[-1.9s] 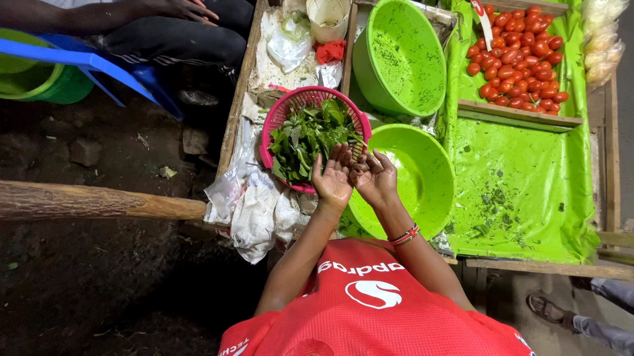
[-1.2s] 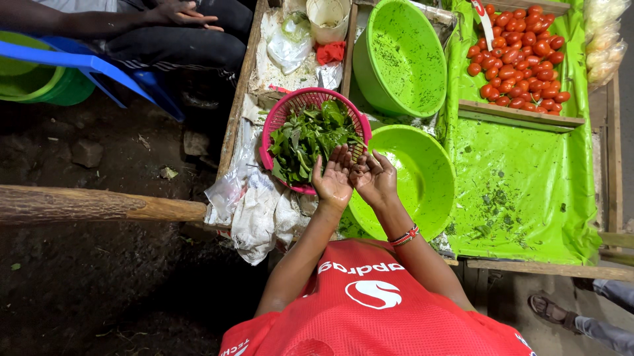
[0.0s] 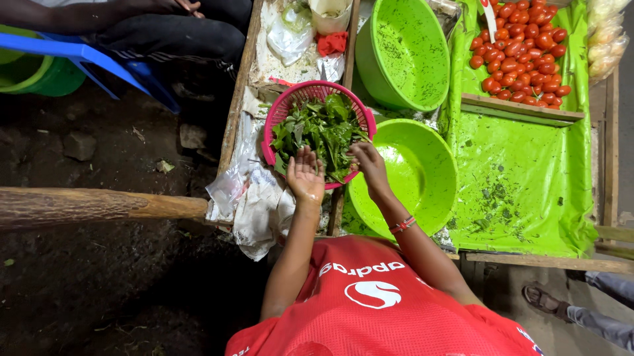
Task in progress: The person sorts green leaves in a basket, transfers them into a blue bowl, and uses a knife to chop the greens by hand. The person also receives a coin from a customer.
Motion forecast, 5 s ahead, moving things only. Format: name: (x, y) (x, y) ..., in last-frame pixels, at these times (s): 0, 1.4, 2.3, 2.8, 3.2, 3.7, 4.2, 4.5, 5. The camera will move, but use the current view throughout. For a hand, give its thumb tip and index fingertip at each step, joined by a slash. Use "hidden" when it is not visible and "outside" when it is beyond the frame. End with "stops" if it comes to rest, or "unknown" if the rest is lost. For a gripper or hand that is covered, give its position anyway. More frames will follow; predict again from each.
pink plastic basket: (319, 134) (311, 145) (300, 148) stops
bunch of green leaves: hidden (302, 161) (288, 171) (289, 166) (296, 155) (287, 166) (299, 168) stops
left hand: (291, 159)/(301, 150) (306, 149)/(317, 161) (284, 159)/(296, 155) (279, 150)/(291, 150) (299, 145)/(305, 145) (251, 155)/(264, 160) (306, 160)/(301, 158) (301, 162)/(298, 156) (303, 170)/(298, 157)
right hand: (356, 150)/(353, 148) (363, 149)/(362, 147) (304, 193)/(297, 177) (327, 142)/(328, 135) (309, 155)/(309, 144) (308, 191)/(315, 188) (311, 171)/(313, 166) (315, 166)/(313, 151) (312, 158)/(316, 157)

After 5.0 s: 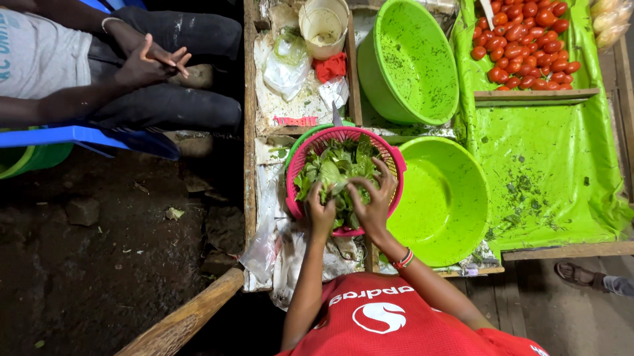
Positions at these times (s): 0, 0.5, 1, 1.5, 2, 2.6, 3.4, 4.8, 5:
blue plastic bowl: hidden hidden hidden hidden hidden hidden (437, 98) (403, 81) (464, 46)
bunch of green leaves: (331, 188) (333, 192) (318, 194) (317, 196) (314, 206) (337, 205) (327, 203) (332, 181) (330, 182)
left hand: (333, 190)/(326, 177) (334, 188)/(334, 180) (314, 186)/(314, 175) (311, 183)/(314, 185) (295, 181)/(305, 185) (315, 177)/(330, 180) (328, 188)/(329, 184) (338, 164)/(333, 159) (331, 164)/(328, 159)
right hand: (350, 184)/(354, 182) (355, 184)/(355, 178) (330, 210)/(334, 190) (327, 201)/(328, 181) (343, 199)/(347, 196) (356, 199)/(352, 191) (358, 194)/(361, 187) (428, 86)/(431, 90) (507, 92)/(493, 86)

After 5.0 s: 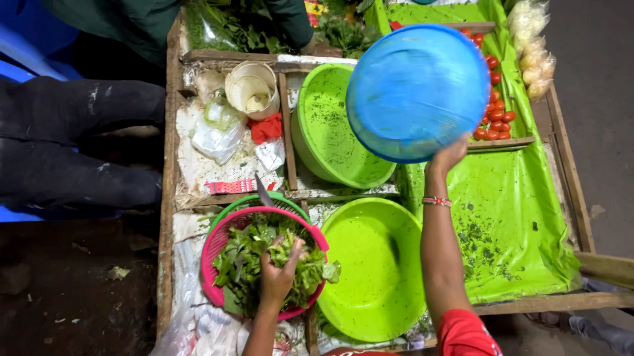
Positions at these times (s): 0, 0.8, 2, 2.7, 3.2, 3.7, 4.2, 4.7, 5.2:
blue plastic bowl: (418, 94) (445, 112) (411, 203) outside stops
bunch of green leaves: (300, 265) (301, 255) (284, 272) (260, 305) (285, 272) (289, 277) (286, 289) (289, 292) (296, 293)
left hand: (298, 246)/(296, 238) (293, 239)/(285, 228) (269, 255)/(270, 253) (239, 284)/(247, 278) (288, 261)/(288, 264) (282, 266)/(277, 259) (281, 277)/(272, 271) (282, 277)/(281, 271) (301, 278)/(297, 268)
right hand: (469, 133)/(455, 127) (460, 165)/(453, 149) (437, 241)/(435, 245) (331, 260)/(333, 252) (321, 262)/(323, 259) (313, 280)/(315, 273) (320, 245)/(323, 245) (309, 237)/(313, 230) (303, 282)/(301, 275)

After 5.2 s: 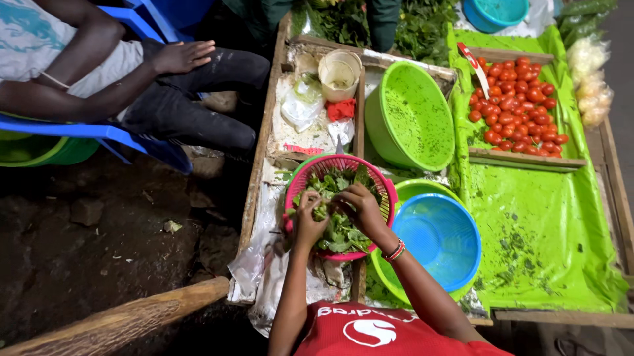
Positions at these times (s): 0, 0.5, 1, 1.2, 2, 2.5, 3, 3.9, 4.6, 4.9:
bunch of green leaves: (327, 218) (320, 222) (324, 212) (322, 220) (329, 214) (317, 223) (323, 227) (314, 223) (311, 224) (319, 222)
left hand: (331, 209)/(330, 199) (312, 210)/(309, 209) (331, 203)/(325, 195) (321, 208)/(318, 204) (340, 211)/(335, 200) (324, 221)/(320, 212) (330, 219)/(330, 215) (331, 241)/(336, 212) (309, 209)/(306, 211) (318, 209)/(314, 210)
right hand: (338, 206)/(337, 199) (336, 191)/(339, 187) (336, 206)/(337, 202) (332, 214)/(335, 204) (352, 190)/(359, 173) (337, 217)/(339, 212) (344, 207)/(342, 202) (324, 240)/(323, 207) (363, 189)/(368, 180) (358, 190)/(367, 196)

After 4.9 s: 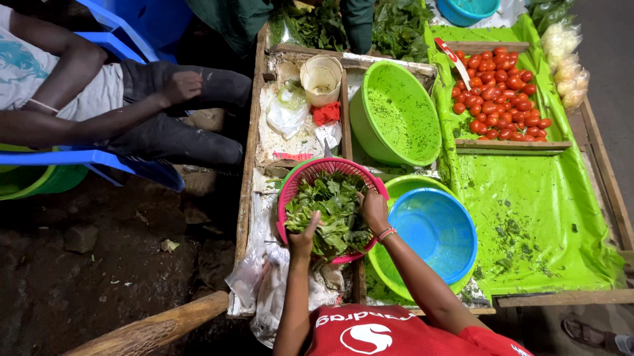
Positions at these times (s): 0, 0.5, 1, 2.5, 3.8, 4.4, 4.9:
left hand: (318, 213)/(315, 214) (325, 216)/(323, 208) (321, 210)/(311, 208) (340, 215)/(335, 206) (338, 213)/(336, 207) (318, 208)/(311, 202) (336, 212)/(326, 200)
right hand: (358, 192)/(367, 198) (351, 198)/(355, 194) (352, 190)/(355, 187) (345, 213)/(342, 205) (340, 205)/(341, 198) (350, 204)/(353, 195) (342, 210)/(339, 198)

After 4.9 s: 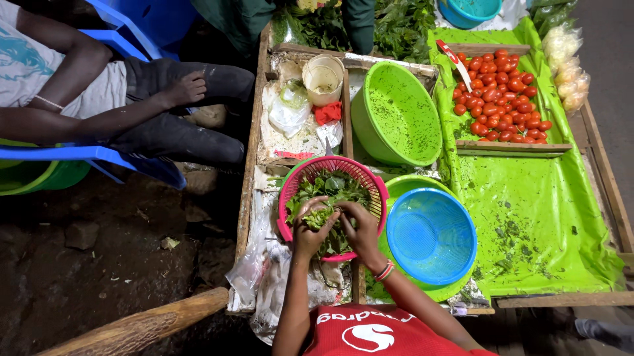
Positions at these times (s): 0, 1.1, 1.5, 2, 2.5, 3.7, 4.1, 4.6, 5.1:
bunch of green leaves: (321, 220) (300, 212) (267, 184) (253, 163) (253, 183) (294, 213) (302, 225) (313, 218) (306, 231)
left hand: (334, 216)/(325, 204) (321, 224)/(301, 191) (272, 174)/(269, 170) (251, 138)/(223, 112) (250, 154)/(229, 128) (287, 195)/(283, 191) (297, 207)/(292, 203) (317, 205)/(308, 196) (303, 214)/(298, 209)
right hand: (341, 214)/(338, 203) (314, 225)/(314, 198) (286, 202)/(280, 178) (205, 67)/outside (209, 111)/(231, 26) (332, 186)/(339, 178) (323, 198)/(327, 192) (322, 205)/(321, 198) (338, 186)/(341, 180)

